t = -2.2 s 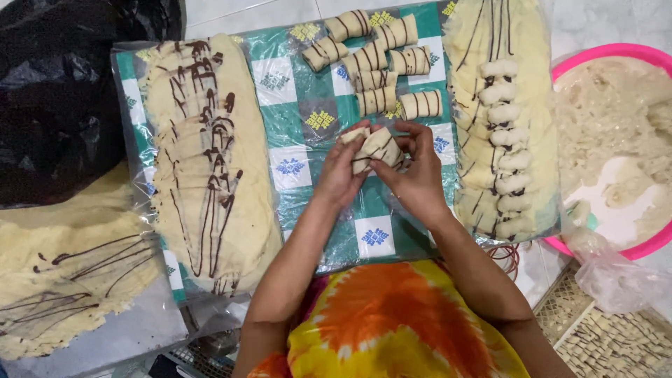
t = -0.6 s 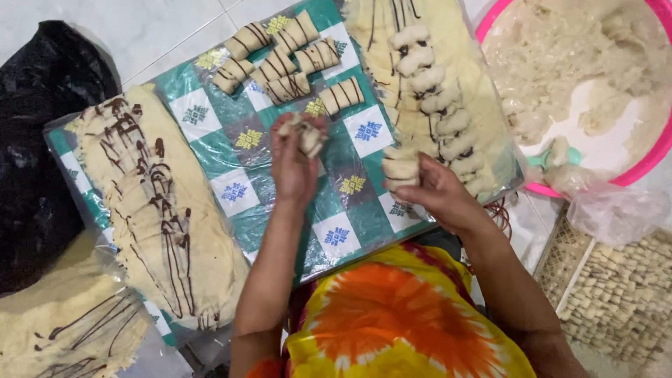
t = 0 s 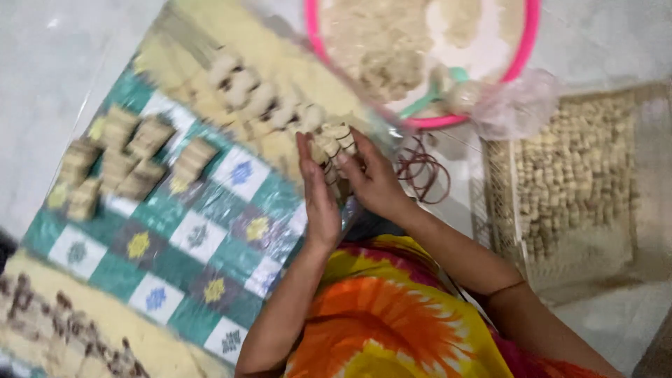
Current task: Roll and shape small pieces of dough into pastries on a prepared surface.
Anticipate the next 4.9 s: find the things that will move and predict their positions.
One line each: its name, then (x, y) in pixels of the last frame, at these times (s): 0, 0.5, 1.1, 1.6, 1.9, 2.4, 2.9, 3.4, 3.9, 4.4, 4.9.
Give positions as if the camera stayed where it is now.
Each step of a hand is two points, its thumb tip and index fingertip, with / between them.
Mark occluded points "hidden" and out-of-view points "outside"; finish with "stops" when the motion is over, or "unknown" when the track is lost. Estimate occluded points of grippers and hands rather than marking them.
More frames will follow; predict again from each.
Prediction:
bunch of striped pastry rolls: (333, 150) (439, 152) (481, 84) (422, 82) (448, 87) (494, 128) hidden hidden hidden hidden hidden
small stack of striped pastry rolls: (150, 136) (150, 136) (150, 136) (150, 136) (150, 136) (150, 136) (150, 136) (160, 125) (164, 153) (205, 146) (264, 154)
striped pastry roll: (84, 198) (84, 198) (84, 198) (84, 198) (84, 198) (84, 198) (84, 198) (84, 198) (84, 198) (84, 198) (116, 172)
left hand: (310, 167)/(298, 137) (343, 202)/(322, 161) (278, 272)/(274, 252) (279, 278)/(275, 261) (290, 250)/(289, 235) (328, 225)/(331, 213) (193, 157)/(164, 139) (176, 165)/(152, 158) (126, 174)/(130, 160) (86, 175)/(47, 150) (123, 184)/(78, 156)
right hand: (338, 160)/(347, 127) (456, 159)/(417, 141) (473, 99)/(485, 59) (420, 80)/(430, 69) (443, 88)/(458, 79) (499, 129)/(505, 127) (443, 120)/(437, 103) (162, 133)/(169, 113) (167, 152)/(152, 130) (207, 142)/(200, 135) (267, 159)/(258, 142)

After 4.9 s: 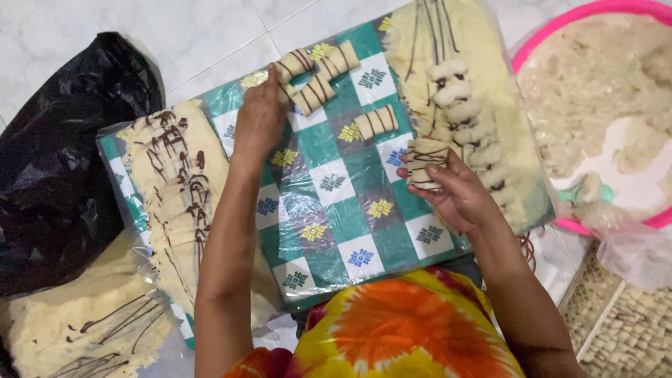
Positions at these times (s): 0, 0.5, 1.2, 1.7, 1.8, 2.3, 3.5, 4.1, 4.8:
small stack of striped pastry rolls: (426, 164) (487, 178) outside outside outside outside hidden hidden hidden
striped pastry roll: (281, 92) (393, 147) (576, 194) (603, 249) outside outside hidden hidden hidden
striped pastry roll: (293, 65) (293, 65) (293, 65) hidden hidden hidden (297, 61) (280, 37) (314, 62)
striped pastry roll: (313, 94) (313, 94) (313, 94) hidden hidden hidden (324, 82) (284, 59) (335, 96)
striped pastry roll: (376, 122) (376, 122) (376, 122) (376, 122) (376, 122) (376, 122) (376, 122) (373, 114) (389, 155)
left hand: (280, 106)/(271, 63) (401, 148)/(397, 131) (595, 183)/(600, 165) outside outside (571, 234)/(560, 214) (335, 94)/(329, 65) (267, 24)/(285, 17) (321, 71)/(318, 46)
right hand: (428, 169)/(424, 150) (445, 192)/(463, 160) (622, 214)/(651, 201) (634, 282)/(634, 261) outside outside (457, 154)/(454, 141) (368, 117)/(382, 100) (390, 152)/(395, 137)

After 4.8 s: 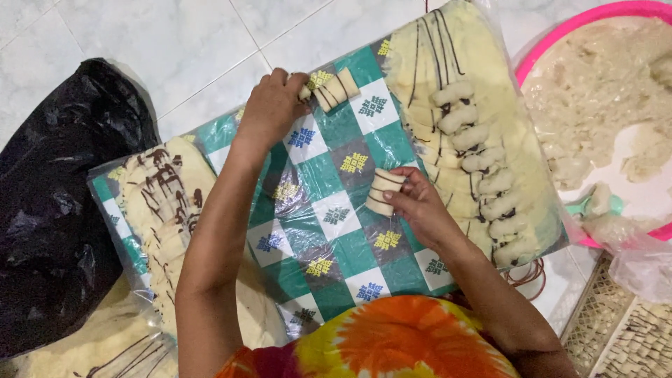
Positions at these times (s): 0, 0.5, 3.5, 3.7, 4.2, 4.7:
striped pastry roll: (301, 92) (408, 174) hidden hidden hidden hidden
striped pastry roll: (332, 166) (405, 190) hidden hidden hidden hidden
striped pastry roll: (335, 89) (335, 89) (348, 82) (402, 130) (448, 147) (522, 204)
striped pastry roll: (385, 192) (425, 175) hidden hidden hidden hidden
left hand: (309, 106)/(305, 80) (347, 133)/(353, 115) (356, 73)/(353, 55) (365, 76)/(363, 51) (469, 167)/(458, 124) (539, 231)/(548, 182)
right hand: (386, 193)/(391, 175) (433, 189)/(449, 146) outside (653, 295)/(655, 279) (597, 282)/(594, 273) (642, 292)/outside

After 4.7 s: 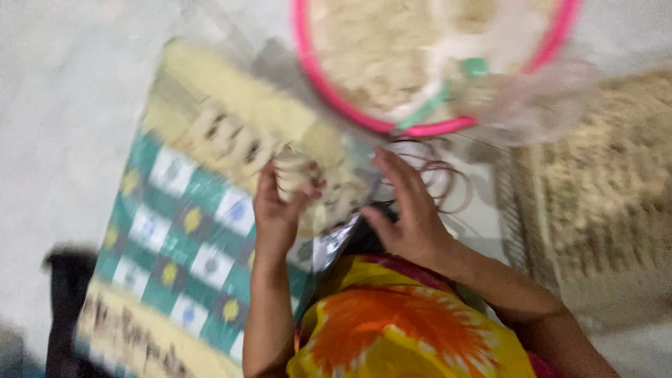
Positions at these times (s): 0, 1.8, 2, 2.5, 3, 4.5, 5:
striped pastry wrapper with filling: (207, 119) (207, 119) (207, 119) (199, 118) (209, 107) (199, 89) (184, 91)
left hand: (311, 192)/(281, 153) (310, 255)/(301, 239) (268, 244)/(256, 233) (207, 139)/(207, 138) (214, 126)/(210, 132) (178, 100)/(183, 108) (186, 106)/(174, 96)
right hand: (364, 208)/(372, 165) (660, 116)/(650, 104) (369, 73)/(359, 87) (262, 100)/(251, 81) (228, 108)/(233, 99) (215, 65)/(234, 61) (196, 107)/(199, 97)

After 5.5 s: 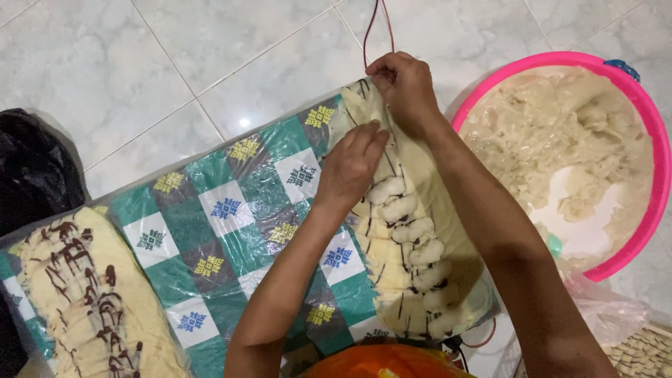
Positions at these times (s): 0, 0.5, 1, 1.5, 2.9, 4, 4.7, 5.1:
striped pastry wrapper with filling: (370, 118) (379, 131) (372, 82) (319, 126) (300, 246) stops
striped pastry wrapper with filling: (387, 190) (387, 190) (387, 190) (387, 190) (392, 187) (386, 162) (394, 159) (379, 160)
left hand: (371, 148)/(383, 131) (371, 139)/(371, 134) (365, 89)/(351, 50) (319, 145)/(299, 92) (379, 195)/(371, 201) (383, 185)/(359, 145) (388, 160)/(381, 161) (379, 168)/(374, 152)
right hand: (372, 76)/(367, 76) (380, 144)/(385, 122) (369, 98)/(370, 71) (326, 138)/(321, 119) (420, 193)/(416, 188) (402, 175)/(399, 141) (425, 149)/(434, 150) (384, 173)/(389, 165)

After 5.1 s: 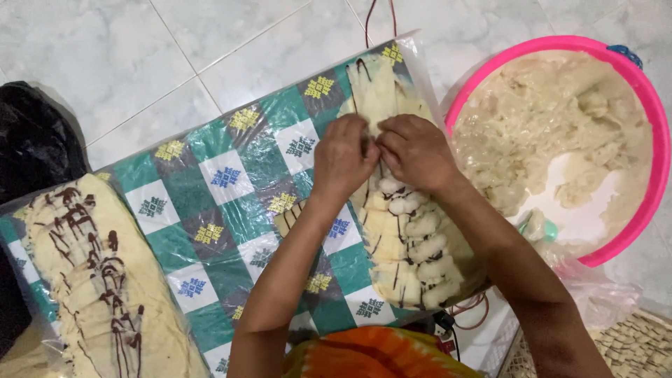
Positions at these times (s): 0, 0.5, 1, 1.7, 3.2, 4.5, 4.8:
striped pastry wrapper with filling: (373, 134) (372, 110) (380, 123) (375, 66) (272, 129) stops
striped pastry wrapper with filling: (393, 184) (393, 184) (393, 184) (393, 184) (393, 156) (391, 146) (392, 147)
left hand: (372, 143)/(368, 127) (371, 143)/(382, 124) (374, 138)/(372, 130) (362, 64)/(351, 16) (397, 185)/(385, 143) (389, 158)/(397, 148) (380, 168)/(388, 153)
right hand: (378, 148)/(382, 140) (383, 65)/(376, 60) (384, 127)/(389, 102) (378, 74)/(382, 47) (409, 179)/(408, 145) (406, 89)/(405, 83) (384, 88)/(381, 82)

